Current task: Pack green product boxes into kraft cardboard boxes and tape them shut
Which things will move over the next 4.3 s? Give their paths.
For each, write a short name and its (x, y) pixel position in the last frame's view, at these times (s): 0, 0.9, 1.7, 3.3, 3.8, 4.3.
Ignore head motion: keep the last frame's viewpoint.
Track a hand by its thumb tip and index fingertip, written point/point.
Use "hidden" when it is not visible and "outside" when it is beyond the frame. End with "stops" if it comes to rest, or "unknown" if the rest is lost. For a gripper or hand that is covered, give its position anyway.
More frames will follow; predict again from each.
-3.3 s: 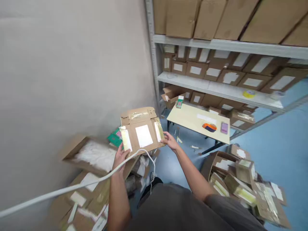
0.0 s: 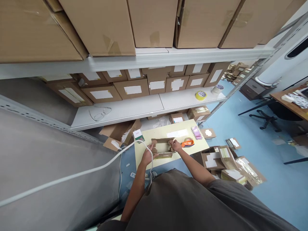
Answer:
orange and blue tape dispenser: (188, 142) (188, 142) (188, 142) (185, 142) (174, 140) hidden
right hand: (170, 141)/(173, 144) (172, 140)/(170, 143) (170, 150)/(169, 141) (187, 145)/(185, 142) (176, 143)/(175, 139) unknown

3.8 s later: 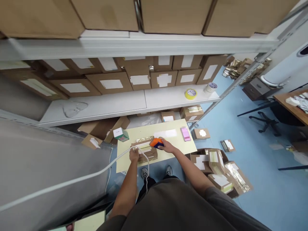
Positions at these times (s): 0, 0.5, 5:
orange and blue tape dispenser: (157, 143) hidden (176, 150)
left hand: (138, 146)/(135, 144) (134, 149)/(131, 146) (129, 145)/(131, 144)

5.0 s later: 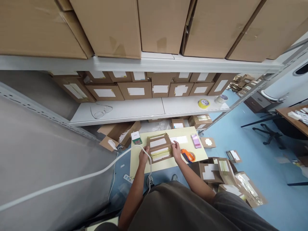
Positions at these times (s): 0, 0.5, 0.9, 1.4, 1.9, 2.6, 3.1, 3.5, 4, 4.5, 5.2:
small kraft cardboard box: (160, 148) (160, 147) (162, 147) (162, 147) (162, 148) (158, 163) (148, 223) outside outside outside outside
right hand: (172, 144)/(172, 143) (169, 152)/(168, 147) (175, 156)/(173, 151) (168, 152)/(165, 147) (166, 158)/(164, 141) (163, 156)/(159, 153) (148, 227)/(139, 227) outside outside outside unknown

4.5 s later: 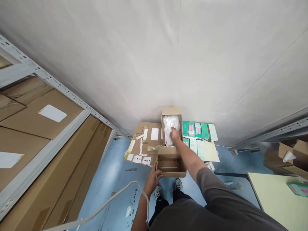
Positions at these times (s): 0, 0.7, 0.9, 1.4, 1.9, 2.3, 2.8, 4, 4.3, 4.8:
small kraft cardboard box: (171, 162) (170, 161) (169, 163) (191, 173) (268, 217) outside outside (307, 224) (307, 224) outside
green product box: (299, 189) (299, 189) (299, 189) (299, 189) (299, 189) (299, 189) (299, 189) outside outside outside
white packing padding: hidden (179, 132) (172, 148) (187, 176) (263, 223) outside outside (301, 214) (301, 214) hidden
left hand: (161, 175)/(163, 175) (157, 173)/(158, 172) (157, 175)/(159, 175) (180, 186)/(182, 185) (254, 226)/(253, 224) outside unknown
right hand: (172, 133)/(172, 128) (174, 140)/(173, 137) (170, 157)/(170, 153) (197, 183)/(197, 172) outside outside outside outside outside outside

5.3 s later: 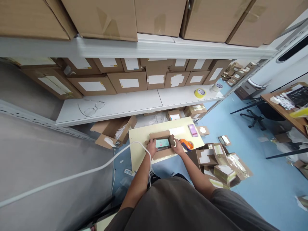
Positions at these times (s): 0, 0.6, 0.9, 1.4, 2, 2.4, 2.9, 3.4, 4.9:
small kraft cardboard box: (162, 144) (163, 144) (163, 142) (161, 159) outside outside outside outside (165, 171)
green product box: (162, 144) (163, 145) (163, 145) (166, 162) outside outside outside outside (170, 180)
white packing padding: hidden hidden hidden hidden hidden hidden hidden outside (174, 172)
left hand: (157, 149)/(156, 139) (158, 155)/(158, 149) (160, 155)/(160, 153) (166, 175)/(165, 173) outside outside outside outside (172, 190)/(173, 186)
right hand: (172, 146)/(172, 138) (173, 146)/(173, 138) (174, 146)/(173, 138) (173, 158)/(169, 151) outside outside outside outside (182, 168)/(176, 163)

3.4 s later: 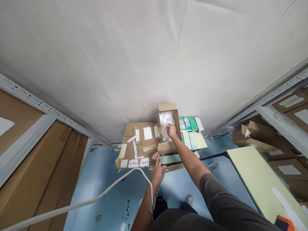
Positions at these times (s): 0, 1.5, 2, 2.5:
small kraft cardboard box: (169, 157) (272, 175) (282, 175) (272, 173)
green product box: (171, 158) (265, 175) (278, 174) (272, 172)
white packing padding: (168, 126) (274, 181) (280, 175) (277, 175)
left hand: (165, 170)/(167, 171) (256, 178)/(254, 179) (267, 172)/(267, 172) (265, 163)/(263, 157)
right hand: (167, 128)/(167, 126) (289, 193)/(292, 185) (293, 192)/(302, 189) (288, 192)/(293, 201)

